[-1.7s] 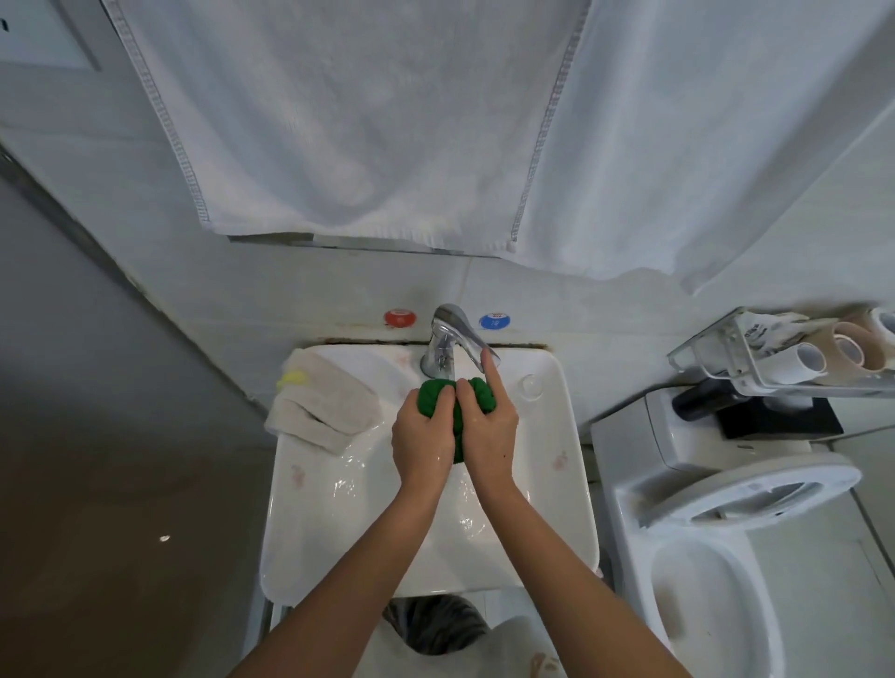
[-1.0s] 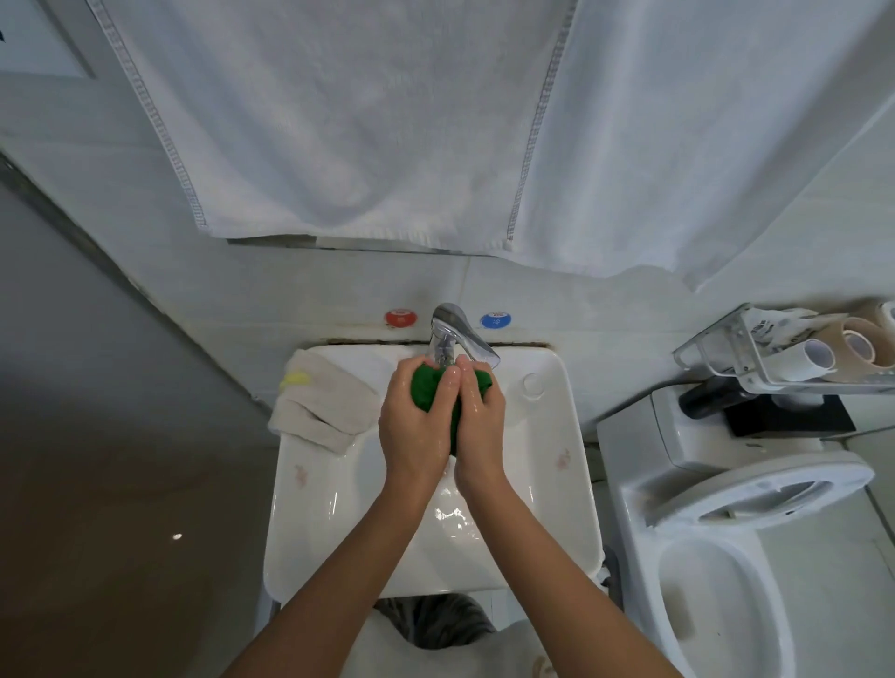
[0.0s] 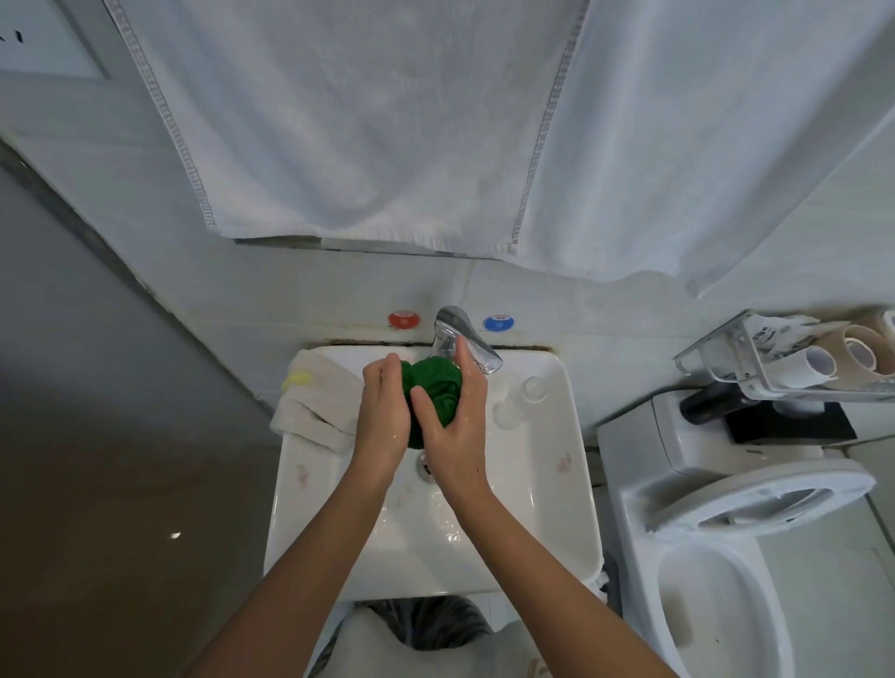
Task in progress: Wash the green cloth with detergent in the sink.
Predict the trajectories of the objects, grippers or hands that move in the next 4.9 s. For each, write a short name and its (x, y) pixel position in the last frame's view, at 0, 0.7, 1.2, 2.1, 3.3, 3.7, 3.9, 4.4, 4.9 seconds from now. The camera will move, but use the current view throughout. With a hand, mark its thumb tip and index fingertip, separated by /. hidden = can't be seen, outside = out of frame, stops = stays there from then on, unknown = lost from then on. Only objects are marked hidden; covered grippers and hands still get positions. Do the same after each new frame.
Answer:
green cloth: (432, 391) (412, 380) (414, 376) (417, 368) (420, 318) (432, 326) (397, 334) (407, 311) (412, 344)
left hand: (394, 352)/(404, 357) (433, 363)/(410, 347) (419, 381)/(427, 409) (418, 345)/(416, 347) (404, 335)/(405, 280) (387, 246)/(409, 263) (350, 201)/(359, 257) (387, 279)/(389, 261) (360, 248)/(401, 259)
right hand: (412, 384)/(457, 337) (426, 346)/(406, 356) (427, 398)/(434, 405) (422, 350)/(417, 360) (455, 252)/(448, 231) (442, 289)/(438, 216) (500, 320)/(474, 254) (529, 214)/(508, 224) (502, 255)/(490, 264)

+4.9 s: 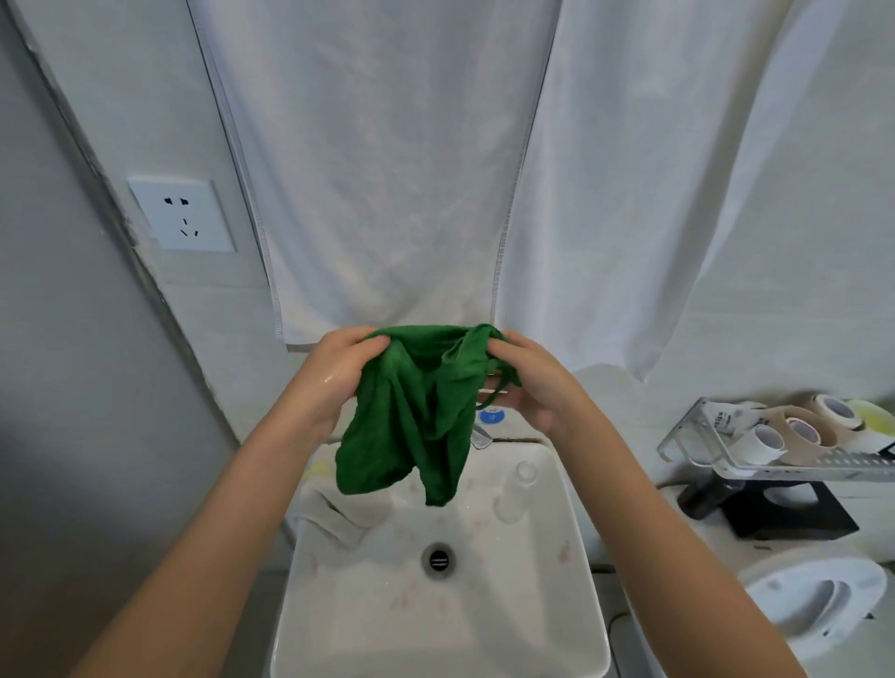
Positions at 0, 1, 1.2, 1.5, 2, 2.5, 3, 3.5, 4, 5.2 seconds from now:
green cloth: (417, 403) (399, 403) (421, 421) (462, 411) (419, 407) (404, 402) (415, 407) (408, 398) (407, 391) (418, 402)
left hand: (384, 339)/(410, 344) (318, 319)/(320, 320) (342, 325)/(338, 331) (330, 329)/(342, 337) (310, 319)/(321, 321) (288, 297)/(300, 300) (283, 296)/(293, 299) (260, 295)/(271, 284) (254, 289)/(274, 285) (279, 366)/(289, 337)
right hand: (475, 342)/(468, 349) (554, 320)/(542, 340) (541, 321)/(530, 342) (529, 348)/(516, 309) (548, 331)/(528, 324) (549, 383)/(520, 352) (551, 343)/(548, 333) (564, 341)/(540, 331) (543, 357)/(534, 322) (573, 322)/(569, 324)

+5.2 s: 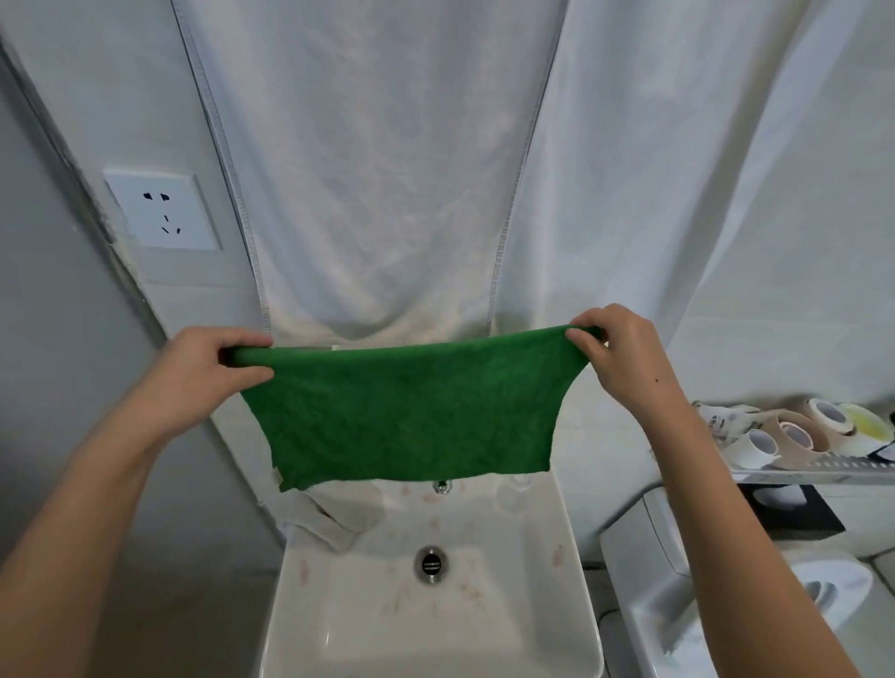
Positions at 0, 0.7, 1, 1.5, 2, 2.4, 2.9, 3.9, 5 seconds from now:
green cloth: (413, 411) (400, 430) (412, 437) (429, 446) (449, 451) (447, 431) (449, 408) (435, 420) (416, 413)
left hand: (267, 374)/(277, 343) (286, 353)/(290, 368) (351, 366)/(356, 374) (399, 409)/(433, 383) (404, 402)/(429, 378) (408, 413)/(407, 380) (393, 372)/(392, 373) (369, 367)/(388, 320) (372, 349)/(399, 302)
right hand: (573, 329)/(569, 331) (543, 354)/(543, 371) (489, 365)/(482, 376) (423, 392)/(419, 385) (440, 384)/(430, 383) (469, 360)/(454, 360) (521, 362)/(510, 371) (509, 380)/(486, 371) (479, 398)/(457, 377)

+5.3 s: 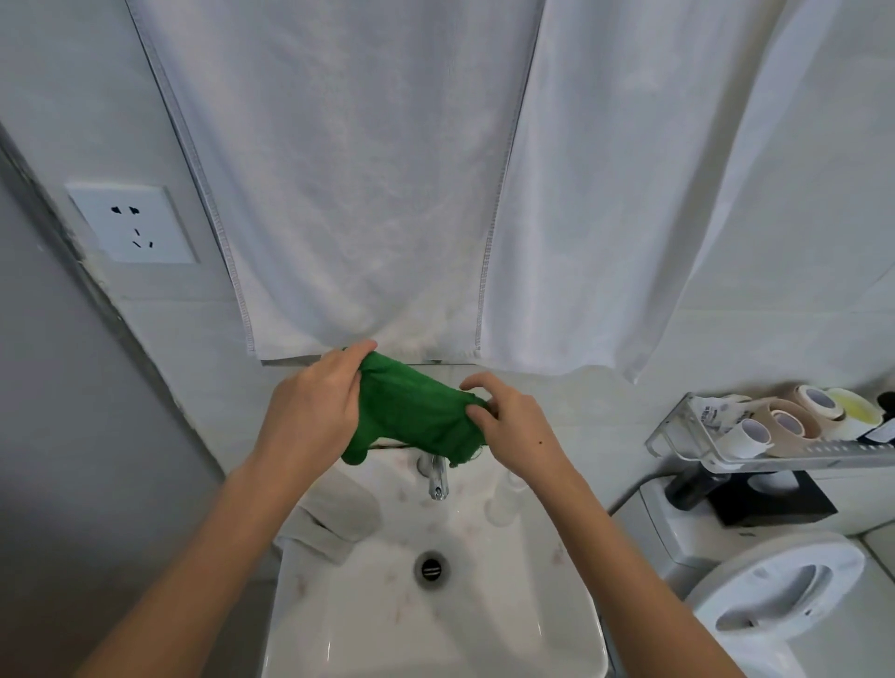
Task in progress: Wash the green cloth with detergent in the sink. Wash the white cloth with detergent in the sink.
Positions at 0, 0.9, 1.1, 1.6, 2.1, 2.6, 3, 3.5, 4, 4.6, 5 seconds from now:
green cloth: (414, 411) (416, 447) (416, 457) (411, 466) (472, 500) (577, 550) (579, 563) (572, 556) (551, 485) stops
left hand: (351, 366)/(370, 342) (368, 436)/(371, 380) (358, 435)/(369, 396) (360, 424)/(371, 419) (422, 463)/(424, 462) (540, 546)/(530, 521) (564, 554)/(534, 545) (572, 579)/(554, 534) (554, 508)/(533, 471) (508, 553)/(514, 538) (351, 523)/(358, 506)
right hand: (470, 401)/(457, 389) (483, 409)/(472, 365) (485, 429)/(457, 420) (462, 464)/(461, 449) (517, 479)/(521, 478) (607, 525)/(612, 522) (600, 550)/(600, 551) (572, 568)/(576, 537) (554, 495)/(556, 470) (557, 523)/(553, 509) (459, 541)/(450, 531)

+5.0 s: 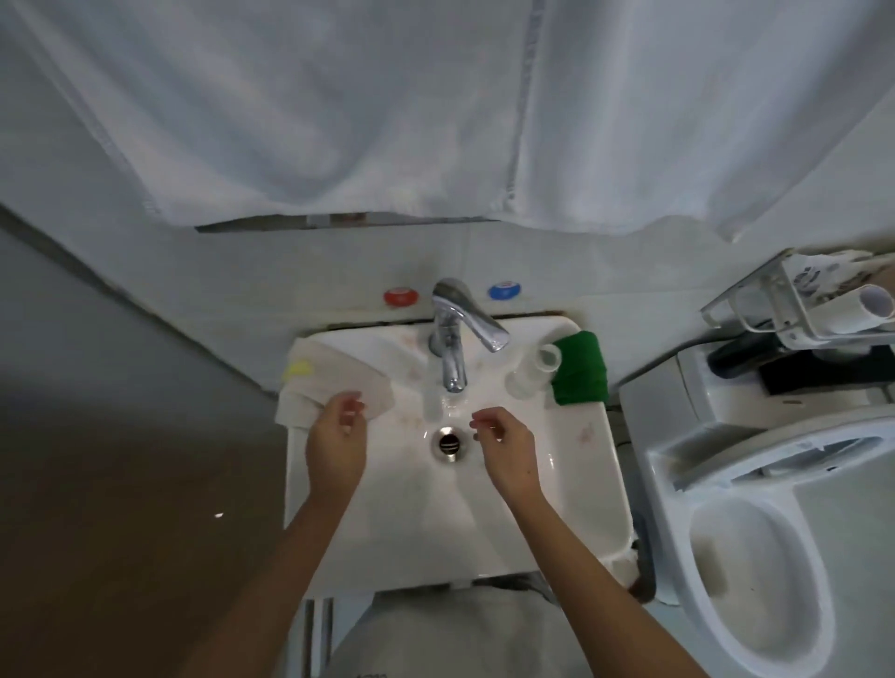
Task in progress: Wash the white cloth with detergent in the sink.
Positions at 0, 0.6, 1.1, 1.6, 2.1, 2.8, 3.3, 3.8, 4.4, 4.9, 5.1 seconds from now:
white cloth with yellow stain: (327, 382) (339, 388) (329, 399) (429, 414) (461, 433) (467, 436) (465, 438) (467, 449) (456, 430) (451, 431) (450, 435)
clear detergent bottle: (534, 370) (534, 370) (534, 370) (534, 370) (534, 370) (534, 370) (534, 370) (535, 369) (542, 408) (494, 415) (488, 412)
left hand: (356, 415)/(362, 397) (315, 381)/(282, 363) (306, 392)/(298, 388) (422, 422)/(423, 400) (467, 422)/(465, 397) (477, 426)/(472, 401) (471, 435)/(469, 412) (471, 455)/(469, 429) (462, 431)/(443, 374) (479, 426)/(463, 366) (472, 425)/(462, 370)
right hand: (480, 431)/(469, 422) (467, 438)/(450, 435) (475, 432)/(461, 427) (513, 339)/(508, 318) (493, 333)/(488, 318) (491, 322)/(483, 310) (514, 370)/(526, 361) (517, 367)/(544, 349) (522, 385)/(531, 354) (453, 430)/(442, 363) (451, 423)/(439, 360)

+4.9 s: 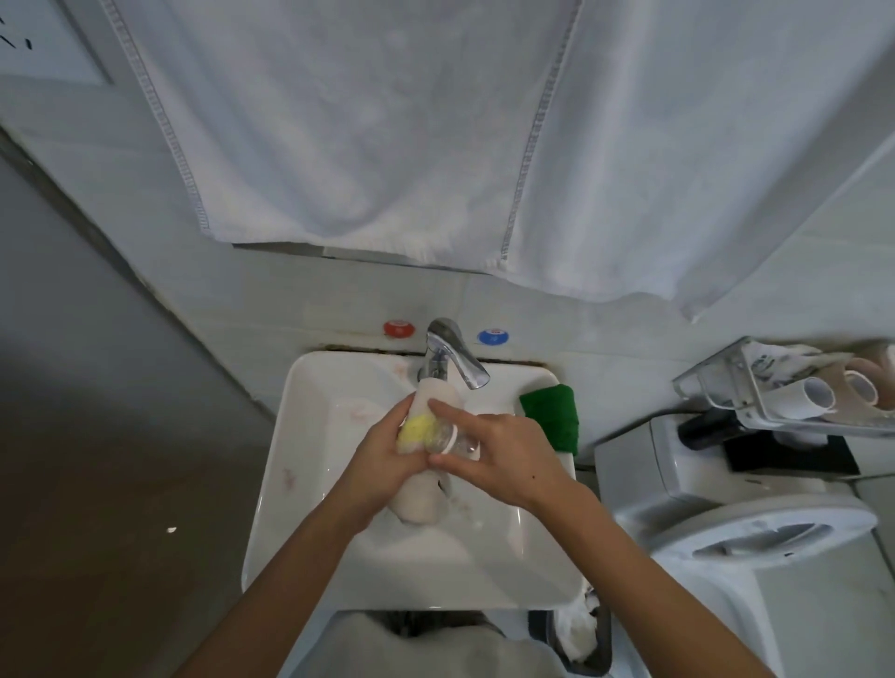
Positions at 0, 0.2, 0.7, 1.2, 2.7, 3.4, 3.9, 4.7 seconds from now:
white cloth with yellow stain: (424, 454) (422, 459) (420, 460) (426, 458) (417, 456) (426, 452) (410, 433) (403, 432)
clear detergent bottle: (464, 443) (459, 441) (449, 432) (455, 430) (508, 415) (510, 407) stops
left hand: (449, 452)/(443, 395) (443, 451)/(441, 399) (436, 453)/(439, 400) (441, 456)/(441, 404) (417, 472)/(409, 415) (411, 462)/(433, 405) (388, 440)/(393, 388) (372, 428)/(359, 421)
right hand: (426, 451)/(425, 391) (425, 445)/(422, 388) (421, 438)/(416, 390) (426, 441)/(419, 394) (495, 406)/(509, 396) (441, 441)/(455, 400) (424, 452)/(442, 448) (442, 451)/(445, 451)

